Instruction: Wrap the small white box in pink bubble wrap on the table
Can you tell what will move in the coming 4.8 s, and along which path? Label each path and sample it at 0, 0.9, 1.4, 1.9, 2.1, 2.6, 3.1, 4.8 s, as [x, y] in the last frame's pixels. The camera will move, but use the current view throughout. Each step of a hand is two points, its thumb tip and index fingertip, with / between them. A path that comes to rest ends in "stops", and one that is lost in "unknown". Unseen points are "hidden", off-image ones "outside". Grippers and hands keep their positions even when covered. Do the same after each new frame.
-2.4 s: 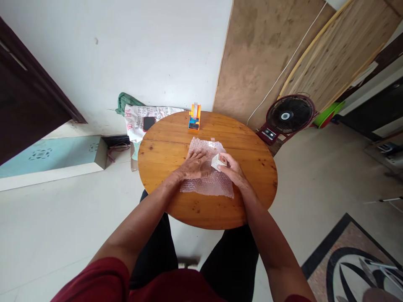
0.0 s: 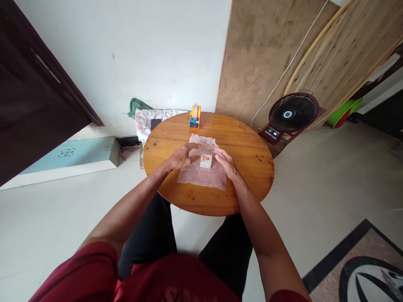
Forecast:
pink bubble wrap sheet: [202, 166] [212, 156] [210, 154] [208, 152] [207, 152] [207, 151] [203, 147] [207, 150]
left hand: [199, 159]/[202, 150] [204, 158]/[204, 159] [208, 158]/[203, 159] [207, 157]/[204, 158] [207, 156]/[204, 158] [208, 157]/[204, 158] [207, 156]/[204, 157] [202, 161]/[195, 160]
right hand: [216, 156]/[214, 150] [223, 150]/[217, 149] [218, 156]/[217, 151] [217, 156]/[218, 158] [217, 156]/[217, 157] [217, 157]/[218, 157] [207, 162]/[203, 159] [208, 161]/[205, 161]

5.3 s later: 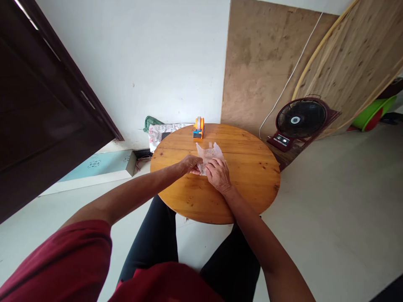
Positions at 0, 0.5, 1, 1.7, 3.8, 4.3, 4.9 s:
left hand: [204, 164]/[203, 164] [204, 165]/[206, 166] [207, 168]/[210, 168] [208, 169]/[212, 166] [211, 167]/[207, 168] stops
right hand: [206, 168]/[205, 168] [209, 168]/[207, 167] [220, 164]/[218, 162] [219, 167]/[224, 159] [206, 164]/[203, 163] [203, 165]/[201, 163] [211, 156]/[211, 158]

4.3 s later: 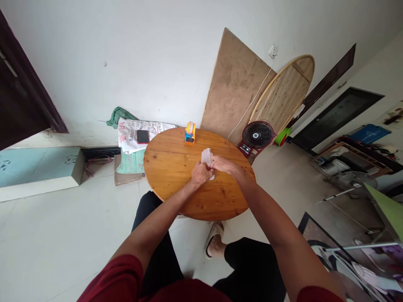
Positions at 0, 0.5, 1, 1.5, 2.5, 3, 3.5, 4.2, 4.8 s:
left hand: [213, 170]/[209, 171] [210, 171]/[208, 171] [210, 171]/[209, 171] [210, 172]/[210, 172] [210, 171]/[210, 172] [210, 171]/[211, 172] [209, 171]/[210, 172] [209, 170]/[208, 172] [206, 170]/[202, 164]
right hand: [213, 169]/[213, 167] [215, 161]/[215, 163] [214, 158]/[214, 161] unknown

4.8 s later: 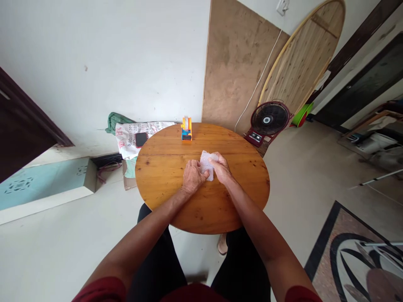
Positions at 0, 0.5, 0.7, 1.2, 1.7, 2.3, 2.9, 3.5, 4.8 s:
pink bubble wrap sheet: [208, 164] [208, 172] [208, 173] [206, 175] [205, 178] [207, 176] [208, 164] stops
right hand: [209, 159]/[211, 159] [207, 170]/[208, 170] [207, 173]/[206, 173] [207, 176]/[205, 175] [209, 186]/[201, 178] [210, 185]/[205, 170] [210, 167]/[210, 155] [209, 166]/[214, 152] [213, 164]/[215, 155]

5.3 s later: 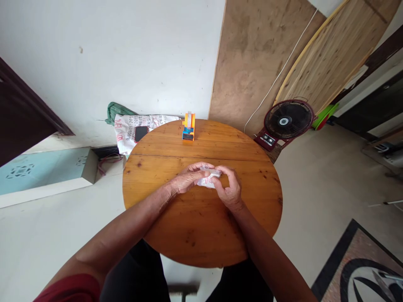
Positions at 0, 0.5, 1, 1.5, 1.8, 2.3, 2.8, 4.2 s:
right hand: [215, 178]/[218, 168] [214, 179]/[214, 169] [216, 179]/[216, 169] [216, 179]/[218, 169] [216, 180]/[219, 168] [220, 176]/[216, 176] [217, 177]/[213, 178] [216, 181]/[224, 163]

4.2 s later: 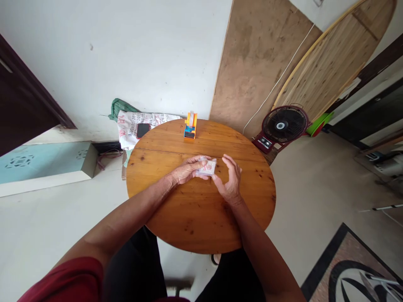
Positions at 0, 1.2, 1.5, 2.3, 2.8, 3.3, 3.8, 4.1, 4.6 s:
left hand: [208, 163]/[211, 159] [211, 169]/[211, 166] [201, 154]/[201, 162] [202, 163]/[203, 155] [193, 150]/[191, 153] [158, 224]/[161, 211] [113, 290]/[113, 271] outside outside
right hand: [215, 175]/[223, 158] [207, 177]/[213, 161] [209, 176]/[212, 161] [214, 178]/[217, 158] [233, 163]/[232, 162] [232, 195]/[230, 190] [240, 287]/[235, 276] [184, 288]/[180, 286] [174, 294]/[170, 292]

